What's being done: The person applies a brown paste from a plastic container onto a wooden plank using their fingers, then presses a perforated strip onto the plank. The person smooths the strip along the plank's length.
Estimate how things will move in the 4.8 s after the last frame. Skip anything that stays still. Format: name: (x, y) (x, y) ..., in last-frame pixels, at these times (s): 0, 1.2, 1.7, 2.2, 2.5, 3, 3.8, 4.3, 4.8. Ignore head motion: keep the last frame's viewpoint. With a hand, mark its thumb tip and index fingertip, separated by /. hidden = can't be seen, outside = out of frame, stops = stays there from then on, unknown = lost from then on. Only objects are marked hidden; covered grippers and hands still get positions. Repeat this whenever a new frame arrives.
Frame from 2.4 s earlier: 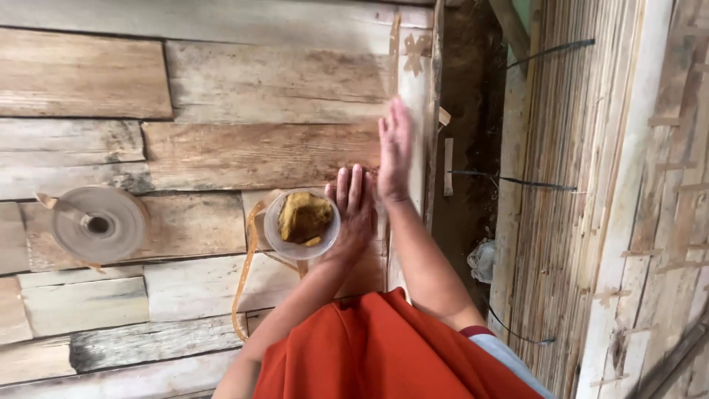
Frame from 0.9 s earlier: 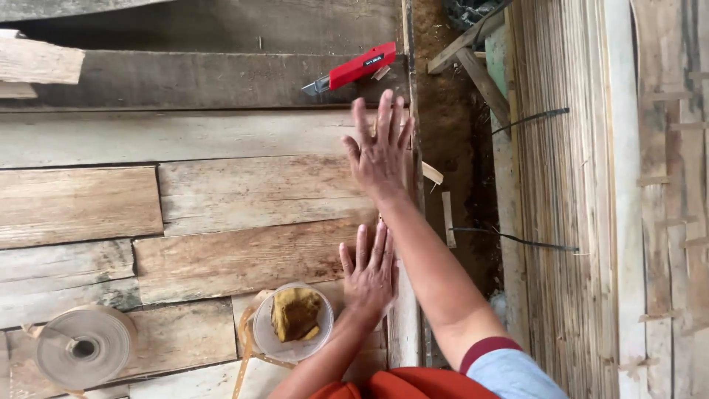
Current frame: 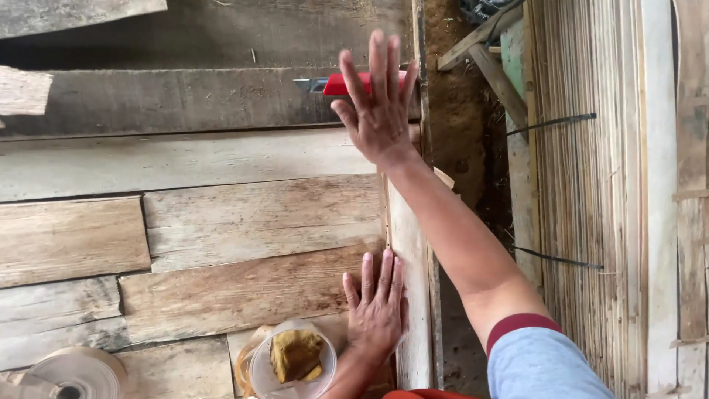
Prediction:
left hand: (405, 296)/(398, 259) (405, 296)/(397, 264) (379, 302)/(368, 275) (368, 309)/(365, 280) (368, 321)/(390, 292) (383, 320)/(404, 301) (400, 348)/(398, 314) (386, 391)/(404, 370) (401, 398)/(404, 376)
right hand: (336, 103)/(346, 60) (345, 181)/(345, 145) (363, 200)/(373, 160) (357, 236)/(358, 207) (392, 279)/(411, 241) (391, 320)/(427, 280) (392, 358)/(429, 315) (393, 396)/(435, 357) outside/(439, 395)

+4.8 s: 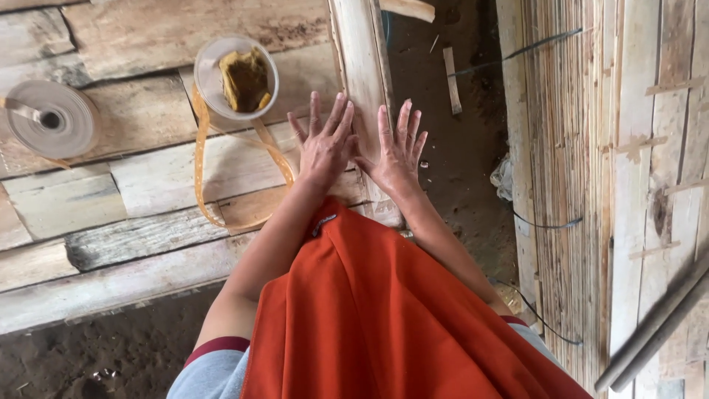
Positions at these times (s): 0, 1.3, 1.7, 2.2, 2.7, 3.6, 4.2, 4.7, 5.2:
left hand: (357, 138)/(353, 104) (331, 183)/(338, 164) (287, 189)/(259, 171) (283, 178)/(281, 154) (350, 143)/(345, 109) (340, 145)/(345, 119) (330, 169)/(338, 144) (355, 142)/(348, 96) (353, 97)/(339, 58)
right hand: (354, 163)/(384, 108) (383, 202)/(388, 188) (299, 201)/(292, 193) (352, 145)/(351, 132) (340, 94)/(362, 55) (328, 41)/outside (347, 138)/(372, 86) (340, 81)/(367, 39) (321, 11)/outside

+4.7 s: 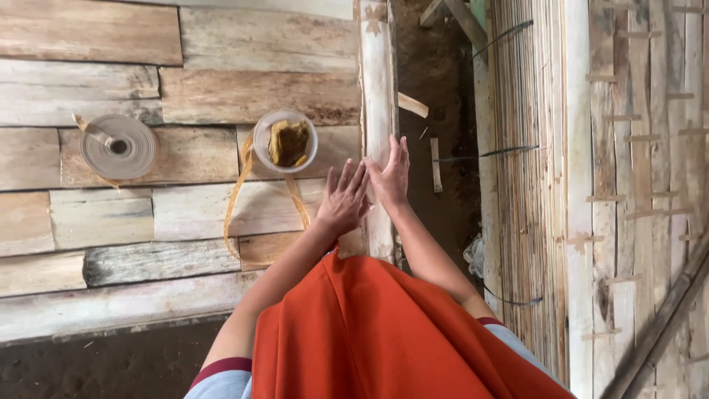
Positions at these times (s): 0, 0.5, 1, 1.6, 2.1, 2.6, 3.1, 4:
left hand: (369, 208)/(369, 172) (373, 174)/(367, 145) (373, 170)/(367, 142) (371, 169)/(366, 143) (361, 171)/(360, 140) (355, 174)/(367, 145) (350, 215)/(359, 185) (357, 257)/(371, 233)
right hand: (366, 161)/(391, 136) (359, 111)/(390, 81) (359, 75)/(400, 40) (360, 100)/(396, 58) (361, 137)/(397, 95) (360, 171)/(395, 131) (363, 200)/(396, 161) (362, 257)/(398, 217)

